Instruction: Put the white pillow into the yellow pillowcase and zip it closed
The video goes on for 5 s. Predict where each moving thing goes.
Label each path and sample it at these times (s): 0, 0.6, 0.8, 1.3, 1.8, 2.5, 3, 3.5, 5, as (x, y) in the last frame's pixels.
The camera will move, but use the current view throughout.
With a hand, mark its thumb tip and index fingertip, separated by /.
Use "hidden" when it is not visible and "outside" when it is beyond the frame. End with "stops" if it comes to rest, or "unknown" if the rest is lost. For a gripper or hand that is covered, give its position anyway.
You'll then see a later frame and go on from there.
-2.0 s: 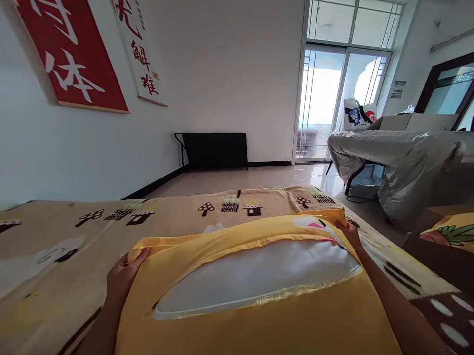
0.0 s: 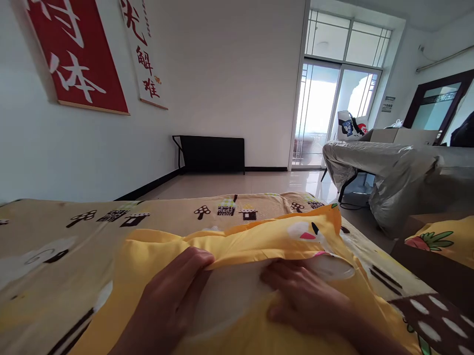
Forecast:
yellow pillowcase: (248, 301) (241, 342) outside outside outside (227, 271) (220, 276) (223, 275) (234, 303)
white pillow: (233, 294) (279, 312) (271, 321) outside outside (241, 255) (260, 280) (224, 292) (254, 286)
left hand: (208, 269)/(213, 271) (198, 348)/(218, 353) outside outside outside (222, 228)/(209, 247) (245, 279)/(237, 300) (187, 298)/(187, 283) (152, 302)/(146, 321)
right hand: (271, 321)/(261, 284) (304, 292)/(302, 289) (333, 265)/(324, 250) (399, 313)/(391, 312) outside (324, 229)/(321, 240) (291, 268)/(277, 259) (257, 276)/(254, 284) (146, 326)/(144, 342)

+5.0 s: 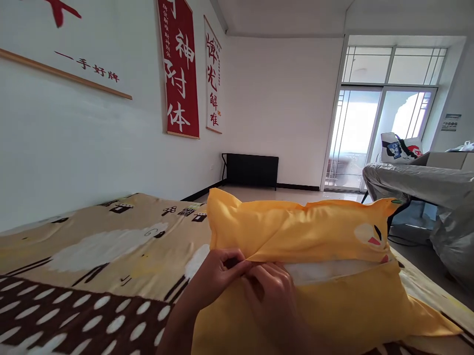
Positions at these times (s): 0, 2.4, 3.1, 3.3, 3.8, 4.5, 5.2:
yellow pillowcase: (304, 281) (291, 243) (306, 257) stops
white pillow: (318, 272) (336, 263) (340, 263) (341, 261) (340, 263) (336, 263) (326, 264)
right hand: (249, 278)/(249, 288) (276, 264)/(277, 275) (288, 259)/(285, 271) (291, 259)/(290, 275) (281, 265)/(284, 287) (275, 269)/(275, 281) (272, 269)/(263, 273)

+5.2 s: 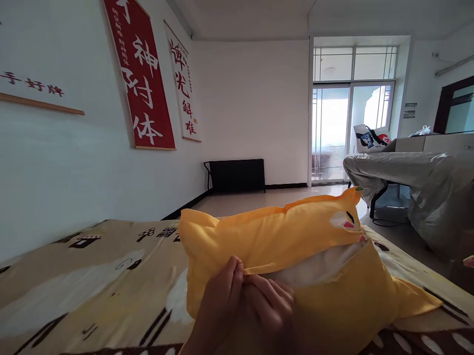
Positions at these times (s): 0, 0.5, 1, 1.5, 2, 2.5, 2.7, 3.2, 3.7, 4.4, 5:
yellow pillowcase: (289, 268) (286, 271) (281, 275) (279, 277) (276, 277) (273, 273) (274, 275) (272, 270) (272, 276) (262, 274) (261, 288)
white pillow: (311, 270) (311, 270) (310, 268) (326, 270) (334, 274) (336, 272) (342, 272) (338, 260) hidden hidden hidden
left hand: (241, 269)/(240, 284) (241, 276)/(241, 288) (241, 269)/(239, 287) (251, 271)/(247, 288) (267, 278)/(270, 291) (266, 277)/(267, 294) (264, 275)/(264, 293) (257, 268)/(258, 285) (260, 272)/(260, 290) (216, 223)/(211, 247) (293, 304)/(310, 289)
right hand: (254, 290)/(244, 298) (253, 295)/(243, 296) (254, 289)/(245, 297) (287, 291)/(274, 292) (285, 294)/(277, 299) (284, 290)/(281, 300) (295, 287)/(289, 295) (303, 275)/(303, 288) (334, 272)/(333, 280) (308, 251)/(308, 263) (324, 305)/(324, 318)

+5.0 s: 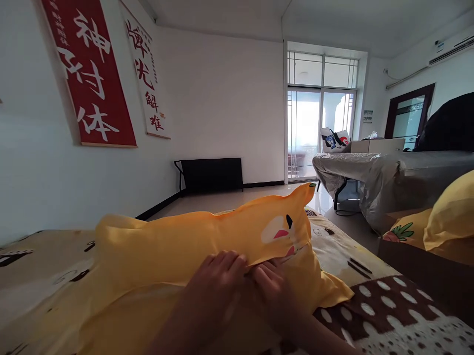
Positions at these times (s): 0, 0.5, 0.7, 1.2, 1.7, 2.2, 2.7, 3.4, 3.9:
yellow pillowcase: (200, 274) (199, 270) (191, 270) (189, 272) (190, 270) (187, 274) (185, 275) (195, 279) (192, 278)
white pillow: hidden (265, 257) (263, 261) (261, 263) (256, 264) (263, 266) (263, 267) (264, 268) (263, 272)
left hand: (227, 283)/(244, 270) (242, 263)/(244, 276) (243, 258)/(243, 273) (240, 256)/(239, 271) (240, 257)/(239, 273) (238, 259)/(236, 278) (241, 260)/(235, 278) (248, 267)/(243, 287) (248, 267)/(246, 285)
right hand: (254, 281)/(253, 291) (261, 276)/(253, 282) (259, 275)/(251, 280) (287, 249)/(279, 245) (281, 255)/(276, 238) (300, 244)/(302, 220) (298, 251)/(289, 239) (253, 287)/(251, 289) (262, 284)/(255, 291)

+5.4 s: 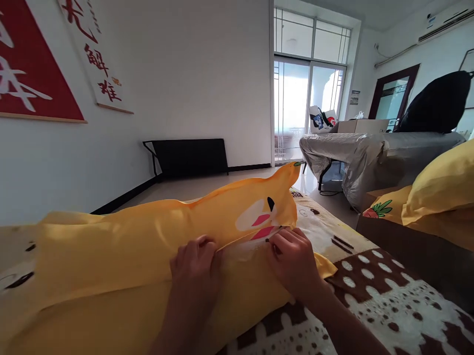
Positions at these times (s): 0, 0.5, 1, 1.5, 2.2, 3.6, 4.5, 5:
yellow pillowcase: (167, 276) (177, 265) (191, 251) (185, 255) (182, 257) (166, 263) (194, 280) (192, 290)
left hand: (216, 256)/(217, 258) (255, 231)/(258, 239) (251, 231)/(251, 241) (250, 230)/(250, 240) (251, 231)/(253, 242) (257, 239)/(261, 248) (71, 266)/(95, 256) unknown
right hand: (274, 242)/(276, 255) (272, 242)/(277, 252) (260, 244)/(259, 253) (278, 234)/(282, 242) (290, 229)/(292, 235) (283, 222)/(279, 225) (284, 209)/(283, 213) (291, 234)/(288, 241)

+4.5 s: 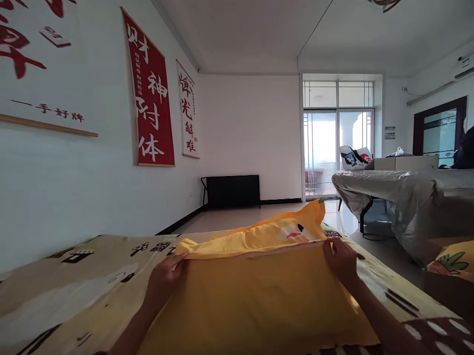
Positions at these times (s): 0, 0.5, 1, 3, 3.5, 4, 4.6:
yellow pillowcase: (256, 291) (249, 305) (249, 301) (245, 354) (222, 279) (240, 292) (270, 329)
right hand: (329, 241)/(328, 245) (337, 269)/(335, 276) (266, 262)/(263, 252) (446, 329)/(395, 273) (435, 201)/(424, 201) (378, 193)/(376, 194) (332, 274)/(330, 268)

